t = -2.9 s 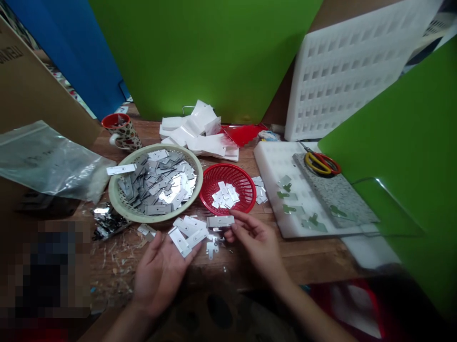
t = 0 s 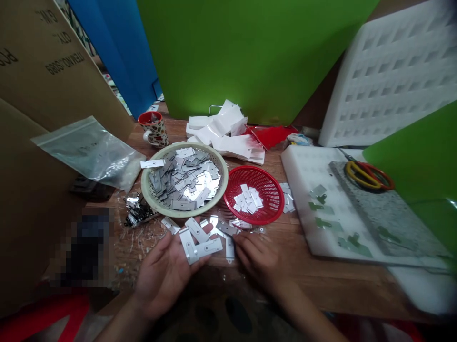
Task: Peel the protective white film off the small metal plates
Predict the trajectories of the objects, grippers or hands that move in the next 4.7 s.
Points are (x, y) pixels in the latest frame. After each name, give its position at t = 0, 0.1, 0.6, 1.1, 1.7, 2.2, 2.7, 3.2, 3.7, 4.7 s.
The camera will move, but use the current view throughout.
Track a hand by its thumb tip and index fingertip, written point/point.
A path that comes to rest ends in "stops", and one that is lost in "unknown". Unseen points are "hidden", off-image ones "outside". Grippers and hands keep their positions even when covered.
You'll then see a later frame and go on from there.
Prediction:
small bunch of metal plates: (199, 241) (199, 242) (203, 233) (200, 233) (217, 252) hidden hidden hidden hidden hidden
small white metal plate: hidden hidden (222, 244) (233, 229) hidden hidden hidden hidden hidden hidden
small white metal plate: hidden hidden hidden hidden hidden (225, 247) (222, 244) (233, 231) hidden hidden
small white metal plate: hidden hidden hidden hidden hidden (203, 244) (195, 237) (200, 243) (209, 250) (216, 240)
left hand: (176, 229)/(198, 215) (174, 228)/(197, 216) (184, 224)/(204, 214) (195, 229)/(200, 216) (211, 250)/(223, 230) (214, 246)/(217, 237) (215, 245)/(210, 232) (203, 231)/(215, 232) (198, 226)/(228, 242) (209, 243)/(215, 233)
right hand: (241, 244)/(233, 240) (237, 244)/(230, 241) (243, 249)/(234, 242) (243, 238)/(238, 229) (226, 233)/(218, 222) (240, 253)/(235, 249) (241, 250)/(237, 238) (246, 237)/(241, 223) (221, 230)/(214, 219) (233, 239)/(229, 229)

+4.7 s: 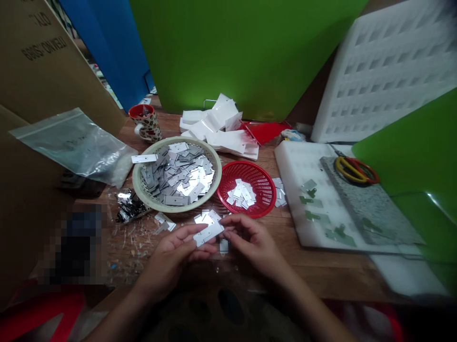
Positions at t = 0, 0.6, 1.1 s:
small white metal plate: (208, 234) (208, 234) (215, 241)
left hand: (201, 237)/(208, 227) (202, 240)/(208, 229) (205, 240)/(205, 252)
right hand: (225, 232)/(221, 223) (224, 232)/(218, 221) (222, 226)/(229, 240)

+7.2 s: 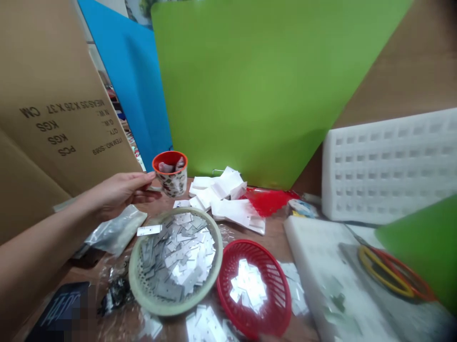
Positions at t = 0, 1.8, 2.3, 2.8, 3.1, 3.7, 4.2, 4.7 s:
patterned mug with red interior: (171, 174) (156, 193) stops
handful of metal plates: hidden hidden hidden (168, 235) (166, 241) outside outside outside
left hand: (155, 175)/(161, 180) (192, 233)/(194, 225) (196, 220)/(196, 223) (172, 227)/(171, 225) (167, 236)/(163, 233) (200, 336)/(200, 308) outside outside

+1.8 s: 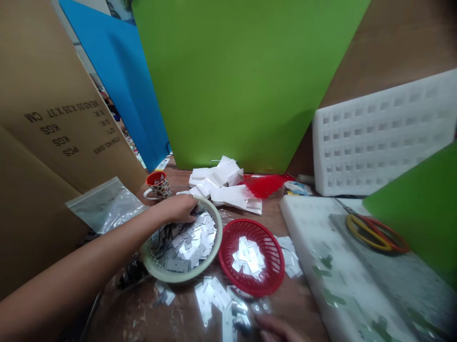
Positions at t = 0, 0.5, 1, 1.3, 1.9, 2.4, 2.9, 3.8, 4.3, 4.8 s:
handful of metal plates: hidden hidden (172, 218) (170, 224) (209, 301) outside (189, 336) (191, 328) (181, 316) (178, 316)
small white metal plate: hidden hidden hidden hidden hidden hidden hidden hidden outside (231, 322)
left hand: (194, 217)/(195, 211) (196, 205)/(197, 208) (174, 211)/(174, 209) (171, 219)/(167, 217) (205, 291)/(204, 273) (216, 331)/(218, 307) (189, 328)/(189, 316) (189, 322)/(191, 305) (178, 311)/(180, 295) (176, 311)/(177, 293)

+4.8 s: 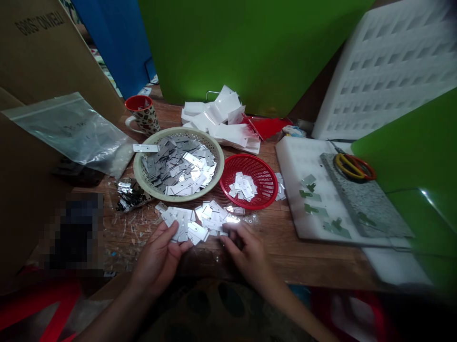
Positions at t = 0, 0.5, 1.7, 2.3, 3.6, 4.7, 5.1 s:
handful of metal plates: (184, 225) (188, 228) (197, 250) (198, 248) (201, 245) (199, 240) (203, 244)
left hand: (182, 222)/(181, 211) (187, 225)/(186, 216) (197, 243)/(202, 236) (198, 240)/(202, 229) (201, 237)/(206, 226) (201, 234)/(203, 222) (202, 234)/(207, 228)
right hand: (222, 237)/(221, 229) (221, 236)/(223, 246) (213, 243)/(210, 243) (225, 227)/(232, 245) (231, 233)/(232, 232) (233, 225)/(234, 224) (223, 237)/(220, 225)

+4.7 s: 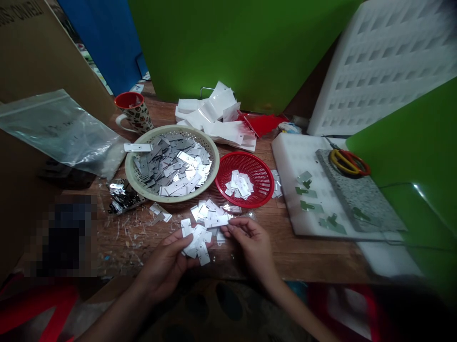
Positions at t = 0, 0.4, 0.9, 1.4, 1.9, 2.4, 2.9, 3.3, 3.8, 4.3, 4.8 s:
handful of metal plates: (196, 241) (199, 245) (206, 253) (196, 249) (191, 248) (187, 247) (189, 248) (201, 249) (209, 239) (208, 244) (206, 237)
small white metal plate: (216, 220) (207, 225) hidden hidden hidden hidden hidden hidden hidden hidden hidden
small white metal plate: hidden hidden hidden hidden hidden hidden (209, 225) (227, 228) hidden hidden hidden
left hand: (197, 235)/(200, 222) (199, 235)/(204, 228) (199, 230)/(212, 235) (195, 238)/(201, 231) (189, 244)/(194, 230) (185, 241)/(191, 229) (186, 241)/(192, 230) (198, 241)/(204, 228) (205, 231)/(211, 219) (205, 230)/(210, 224) (201, 227)/(207, 219)
right hand: (230, 225)/(231, 223) (220, 237)/(217, 225) (217, 227)/(218, 237) (221, 221)/(224, 234) (219, 218)/(216, 212) (210, 199)/(207, 189) (223, 230)/(218, 228) (244, 237)/(232, 236) (228, 219)/(226, 216) (220, 220)/(223, 227) (228, 239)/(226, 237)

